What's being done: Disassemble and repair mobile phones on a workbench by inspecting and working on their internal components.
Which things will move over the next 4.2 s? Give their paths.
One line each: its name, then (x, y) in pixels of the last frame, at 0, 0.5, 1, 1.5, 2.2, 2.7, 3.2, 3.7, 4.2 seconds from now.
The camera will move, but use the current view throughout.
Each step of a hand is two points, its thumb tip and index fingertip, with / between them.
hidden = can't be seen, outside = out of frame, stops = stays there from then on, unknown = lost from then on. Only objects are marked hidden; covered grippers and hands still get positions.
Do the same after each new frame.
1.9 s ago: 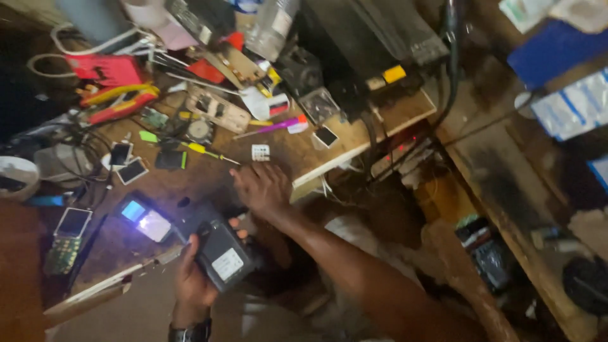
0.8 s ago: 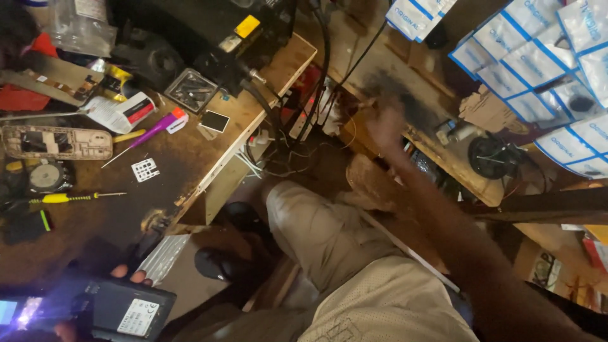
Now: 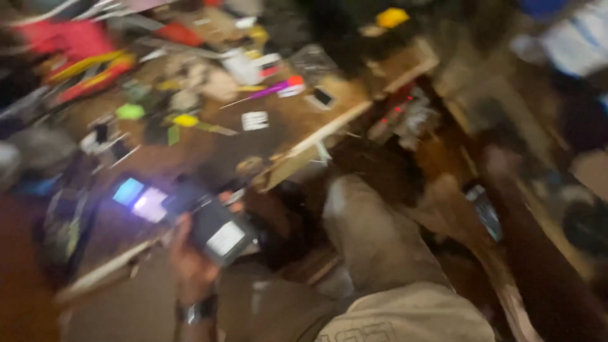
small metal pry blade: hidden hidden hidden (226, 207) (224, 212) (224, 209) (248, 217) hidden hidden
left hand: (184, 217)/(222, 198) (191, 205)/(216, 192) (172, 205)/(224, 194) (159, 217)/(218, 197) (161, 216)/(209, 197) (160, 213)/(209, 195) (158, 210)/(214, 188) (159, 210)/(214, 184) (180, 213)/(226, 176)
right hand: (452, 133)/(470, 148) (487, 150)/(479, 150) (273, 200)/(268, 185) (237, 208)/(227, 193) (228, 214)/(223, 207) (233, 208)/(228, 203) (249, 223)/(252, 209) (261, 233)/(263, 227) (269, 225)/(271, 216)

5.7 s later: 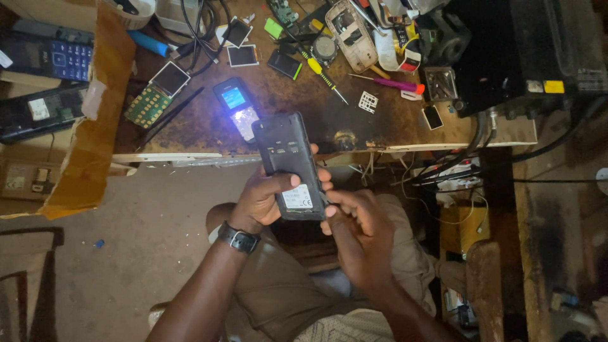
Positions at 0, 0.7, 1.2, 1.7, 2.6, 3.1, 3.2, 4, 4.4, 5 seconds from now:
black smartphone with white label: (290, 166) (290, 164) (288, 171) (287, 178) (288, 186) (291, 182) (291, 178) (293, 170) (294, 168) (289, 164)
small metal pry blade: (326, 199) (325, 191) (322, 200) (319, 208) (309, 222) (317, 214) (320, 211) (324, 199) (327, 197) (323, 189)
left hand: (299, 179)/(316, 149) (308, 182)/(320, 147) (296, 188)/(315, 157) (291, 190)/(311, 168) (290, 198)/(310, 179) (295, 194)/(315, 174) (298, 190)/(318, 170) (302, 183)/(321, 162) (304, 180)/(323, 158) (309, 182)/(318, 154)
right hand: (331, 209)/(329, 194) (333, 200)/(330, 192) (330, 210)/(326, 199) (325, 219)/(319, 204) (319, 227)/(311, 220) (323, 220)/(317, 208) (326, 218)/(321, 204) (332, 208)/(327, 195) (334, 205)/(329, 192) (336, 194)/(329, 188)

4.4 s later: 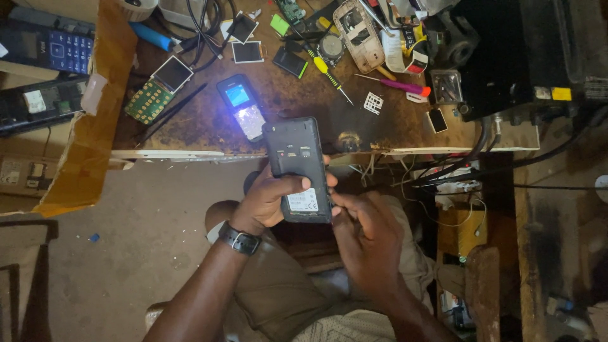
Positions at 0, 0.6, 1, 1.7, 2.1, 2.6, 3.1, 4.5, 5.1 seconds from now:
black smartphone with white label: (298, 170) (294, 167) (297, 170) (278, 165) (278, 162) (274, 163) (275, 165) (278, 161) (281, 157)
small metal pry blade: (332, 201) (328, 193) (329, 198) (319, 224) (318, 219) (308, 228) (312, 227) (320, 215) (324, 208)
left hand: (309, 184)/(328, 160) (315, 186)/(324, 157) (311, 189)/(325, 159) (280, 177)/(296, 151) (280, 171)/(294, 146) (276, 172)/(294, 147) (277, 174)/(295, 151) (284, 170)/(300, 147) (287, 168)/(302, 138)
right hand: (339, 210)/(334, 196) (340, 198)/(334, 191) (338, 202)/(331, 192) (327, 232)/(322, 219) (324, 229)/(322, 213) (313, 237)/(311, 223) (316, 237)/(317, 221) (327, 218)/(322, 212) (330, 213)/(328, 204)

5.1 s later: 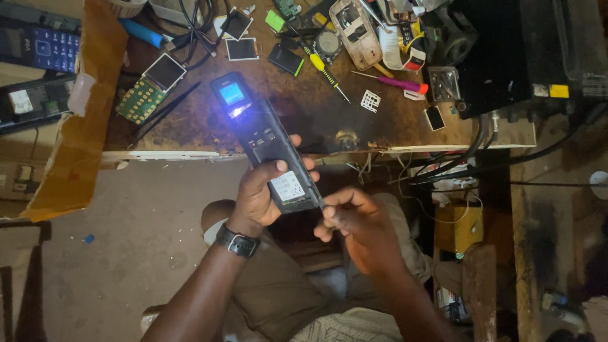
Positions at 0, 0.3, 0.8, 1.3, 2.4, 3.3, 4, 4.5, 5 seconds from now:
black smartphone with white label: (279, 157) (280, 153) (305, 158) (352, 200) (337, 222) stops
small metal pry blade: (323, 208) hidden hidden hidden hidden hidden (373, 210) (364, 205) (361, 204)
left hand: (285, 168)/(300, 137) (289, 162)/(302, 131) (313, 170)/(311, 130) (336, 202)/(331, 180) (329, 215)/(318, 196) (332, 201)/(319, 192) (332, 203)/(319, 199) (331, 199)/(313, 193) (330, 199)/(315, 189)
right hand: (329, 213)/(327, 203) (338, 207)/(339, 201) (343, 188)/(345, 179) (384, 187)/(386, 178) (375, 219)/(370, 210) (371, 206)/(371, 198) (378, 211)/(377, 207) (369, 209)/(369, 205) (366, 207)/(364, 200)

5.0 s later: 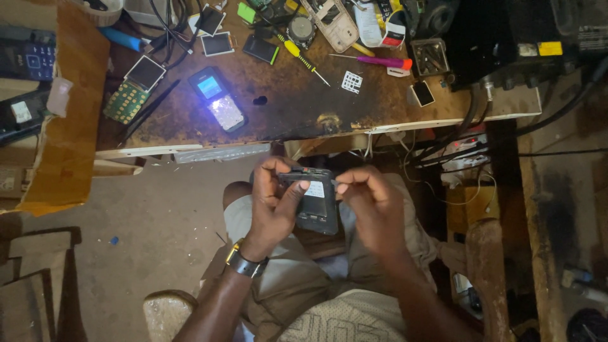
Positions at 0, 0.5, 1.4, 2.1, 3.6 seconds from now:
small metal pry blade: (334, 183) (335, 182) (332, 187) (323, 188) (321, 194)
left hand: (304, 181)/(289, 172) (308, 180)/(314, 168) (305, 175)/(310, 164) (314, 181)/(312, 163) (304, 177)/(302, 163)
right hand: (339, 186)/(338, 180) (340, 186)/(337, 174) (337, 188)/(335, 181) (328, 189)/(326, 182) (323, 199)/(322, 196)

